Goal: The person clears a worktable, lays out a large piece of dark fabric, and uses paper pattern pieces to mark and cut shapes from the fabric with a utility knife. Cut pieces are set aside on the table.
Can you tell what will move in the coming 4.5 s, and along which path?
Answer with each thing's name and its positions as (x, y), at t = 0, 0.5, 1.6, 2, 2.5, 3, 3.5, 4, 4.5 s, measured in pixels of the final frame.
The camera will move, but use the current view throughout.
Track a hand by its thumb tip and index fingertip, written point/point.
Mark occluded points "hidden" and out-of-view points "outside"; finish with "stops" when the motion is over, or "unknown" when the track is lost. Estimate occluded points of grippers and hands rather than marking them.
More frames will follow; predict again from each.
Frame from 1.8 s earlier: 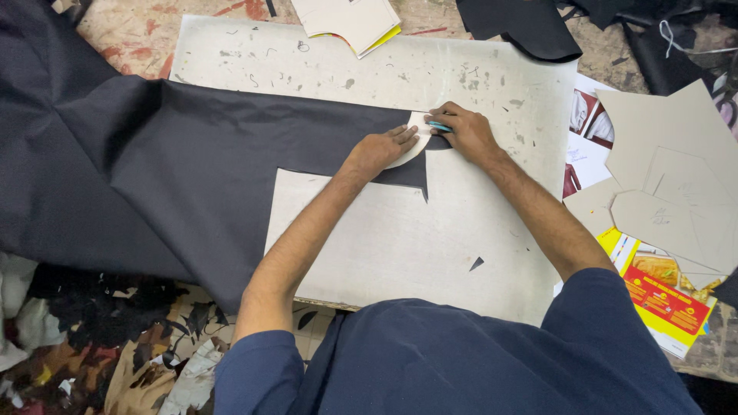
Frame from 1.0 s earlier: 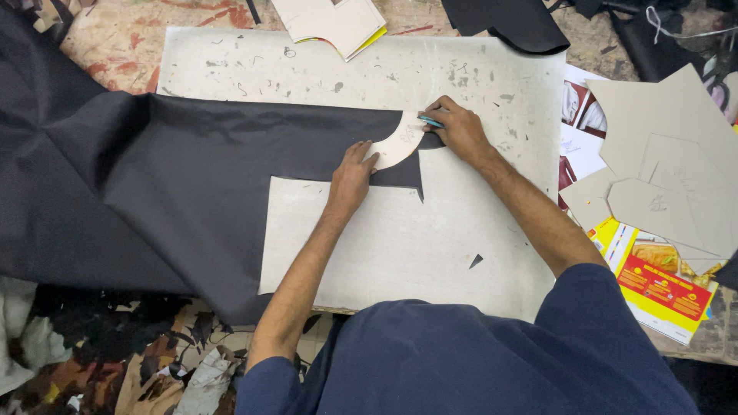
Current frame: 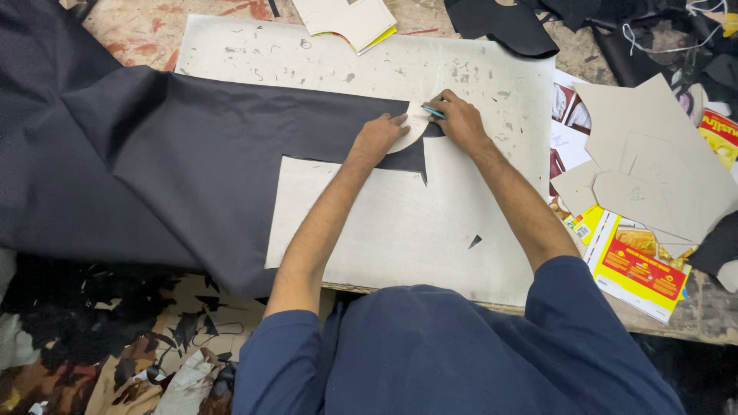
curved paper pattern piece: (412, 130) (412, 130) (415, 145) (412, 147) (406, 153) (411, 152) (417, 138) (404, 139) (408, 144)
blue utility knife: (435, 113) (454, 121) (420, 170) (426, 158) (454, 116) (463, 144) (472, 173) (390, 130) (416, 139)
leaf-shaped black fabric scrap: hidden hidden (448, 125) (448, 125) (448, 125) (448, 125) (470, 205) (466, 199) (466, 199)
left hand: (399, 130)/(413, 117) (403, 130)/(408, 120) (389, 156)/(424, 124) (386, 162)/(417, 128) (383, 161)/(415, 131) (393, 142)/(416, 130) (404, 135)/(417, 123) (404, 169)/(401, 151) (402, 186)/(402, 167)
right hand: (425, 117)/(418, 99) (440, 124)/(447, 105) (383, 170)/(378, 165) (392, 171)/(382, 164) (435, 146)/(422, 146) (449, 96)/(434, 99) (483, 165)/(476, 162) (402, 131)/(390, 125) (393, 143)/(381, 136)

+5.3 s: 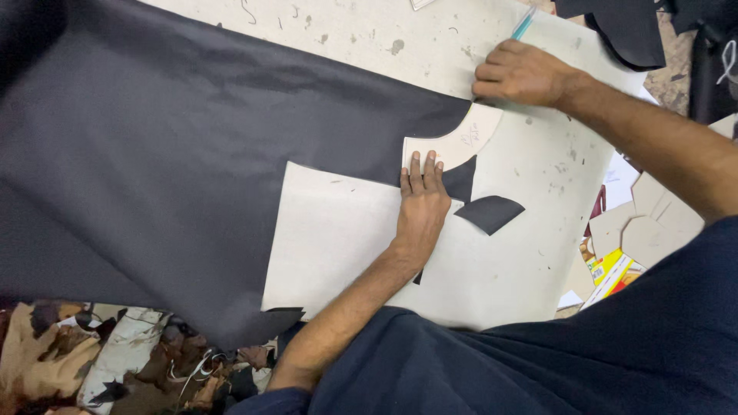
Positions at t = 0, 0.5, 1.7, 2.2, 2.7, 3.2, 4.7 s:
curved paper pattern piece: (457, 144) (454, 141) (455, 137) (466, 118) (344, 60) (325, 82) (385, 115)
blue utility knife: (517, 35) (426, 201) (453, 237) (548, 201) (537, 194) stops
C-shaped black fabric piece: hidden hidden hidden (467, 138) (441, 131) (514, 123) (599, 134)
pointed black fabric scrap: (460, 180) (460, 180) (440, 250) (448, 304) stops
left hand: (421, 192)/(437, 166) (425, 129)/(430, 131) (427, 134)/(431, 135) (435, 145)/(436, 131) (306, 77)/(310, 47) (321, 107)/(295, 74) (376, 164)/(376, 154)
right hand: (494, 90)/(481, 86) (425, 204)/(427, 187) (462, 222)/(453, 214) (489, 175)/(504, 149) (457, 123)/(487, 117) (553, 108)/(571, 106) (404, 135)/(392, 124)

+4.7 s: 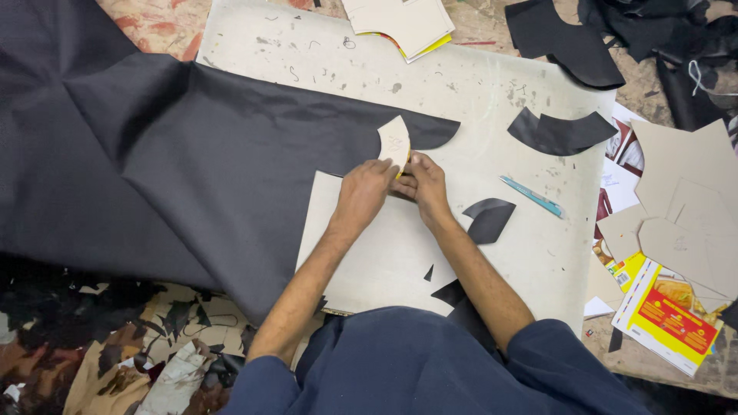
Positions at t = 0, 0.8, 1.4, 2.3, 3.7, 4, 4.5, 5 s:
curved paper pattern piece: (394, 143) (391, 143) (388, 138) (381, 146) (386, 143) (386, 143) (384, 143) (378, 147)
left hand: (388, 179)/(388, 171) (362, 164)/(375, 150) (362, 162)/(374, 146) (341, 170)/(354, 157) (332, 168)/(360, 155) (332, 169)/(360, 155) (339, 169)/(359, 152) (240, 183)/(242, 160)
right hand: (411, 158)/(403, 153) (401, 173)/(396, 154) (432, 152)/(411, 129) (438, 141)/(414, 123) (431, 138)/(415, 123) (425, 136)/(415, 122) (403, 148)/(412, 119) (401, 156)/(405, 112)

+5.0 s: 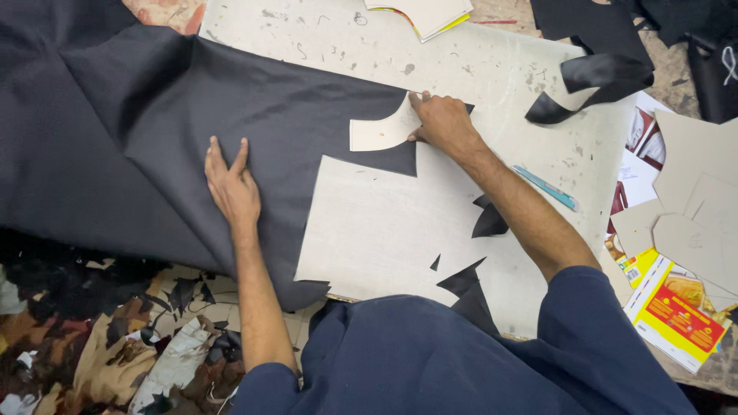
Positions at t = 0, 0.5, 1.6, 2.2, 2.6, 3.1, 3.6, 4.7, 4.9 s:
curved paper pattern piece: (387, 130) (388, 129) (404, 122) (405, 119) (411, 124) (421, 129) (419, 129) (401, 124) (393, 128)
blue utility knife: (547, 188) (547, 188) (547, 188) (566, 176) (396, 205) (364, 233) (362, 235) (436, 106) (437, 106)
left hand: (245, 164)/(247, 141) (209, 174)/(186, 150) (391, 120)/(422, 103) (386, 148)/(418, 109) (395, 152)/(424, 117) (403, 160)/(428, 124) (404, 159)/(427, 125) (384, 147)/(393, 128) (359, 152)/(365, 131)
right hand: (411, 141)/(417, 94) (430, 104)/(414, 101) (479, 165)/(473, 134) (559, 189)/(564, 178) (390, 207)/(399, 199) (368, 243)/(377, 224) (366, 245)/(378, 223) (435, 112)/(430, 98) (433, 112)/(430, 100)

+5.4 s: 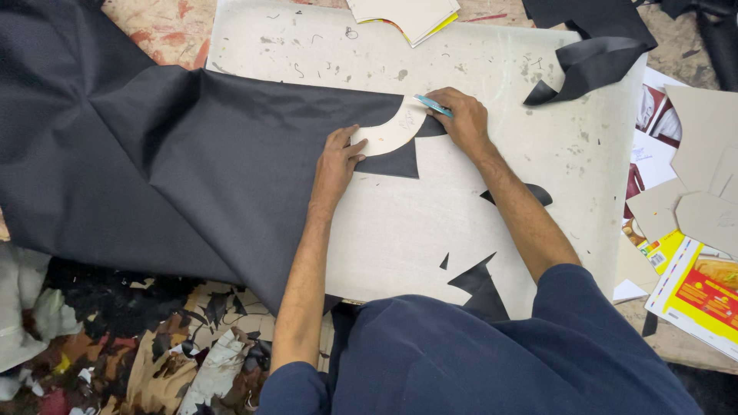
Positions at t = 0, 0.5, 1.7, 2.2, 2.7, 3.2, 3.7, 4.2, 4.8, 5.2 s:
curved paper pattern piece: (393, 133) (398, 131) (403, 139) (403, 154) (409, 147) (400, 133) (394, 134) (388, 141) (405, 135) (411, 137)
blue utility knife: (435, 106) (439, 101) (412, 154) (465, 97) (445, 98) (424, 100) (399, 126) (414, 125) (397, 157) (385, 181)
left hand: (362, 157)/(368, 140) (369, 126)/(389, 122) (379, 137)/(416, 115) (368, 140)/(418, 122) (371, 138)/(420, 119) (377, 155)/(405, 125) (393, 178)/(386, 159) (386, 180)/(394, 154) (389, 174)/(402, 142) (377, 130)/(384, 131)
right hand: (427, 111)/(426, 100) (432, 108)/(434, 89) (385, 172)/(373, 163) (445, 135)/(422, 142) (461, 87)/(443, 83) (443, 103)/(430, 97) (373, 138)/(365, 127) (386, 136)/(375, 130) (424, 67)/(417, 65) (390, 185)/(388, 172)

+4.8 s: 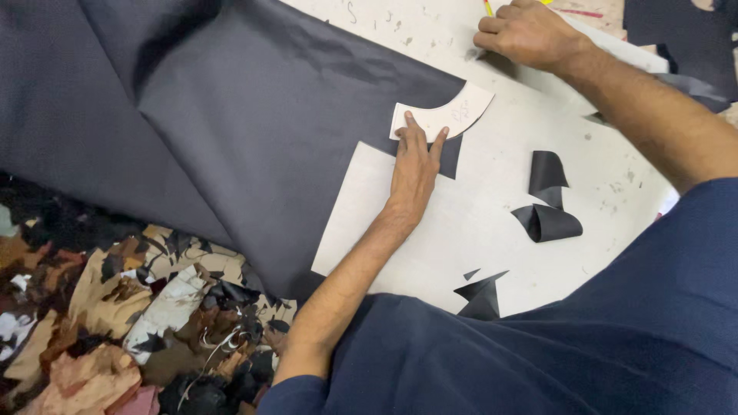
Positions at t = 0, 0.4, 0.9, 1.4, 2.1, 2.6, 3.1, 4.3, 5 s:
curved paper pattern piece: (445, 119) (449, 122) (459, 123) (449, 118) (446, 113) (363, 26) (363, 28) stops
blue utility knife: (436, 146) (418, 169) (414, 120) (450, 173) (464, 217) stops
C-shaped black fabric piece: (686, 92) (686, 92) (686, 92) (686, 92) (686, 92) (686, 92) (686, 92) outside outside
C-shaped black fabric piece: hidden hidden hidden hidden hidden (426, 110) (580, 106) outside outside
narrow concave black fabric scrap: hidden hidden (450, 160) (419, 165) (391, 263) stops
left hand: (416, 157)/(440, 127) (414, 103)/(422, 106) (425, 104)/(437, 109) (430, 97)/(439, 100) (416, 129)/(434, 97) (367, 48)/(358, 23) (367, 54)/(354, 28) (363, 61)/(351, 38) (356, 61)/(347, 39)
right hand: (492, 47)/(484, 43) (420, 174)/(421, 159) (402, 126)/(407, 118) (442, 193)/(437, 188) (483, 183)/(486, 166) (465, 93)/(487, 79) (586, 97)/(604, 101) outside (610, 36)/(613, 25)

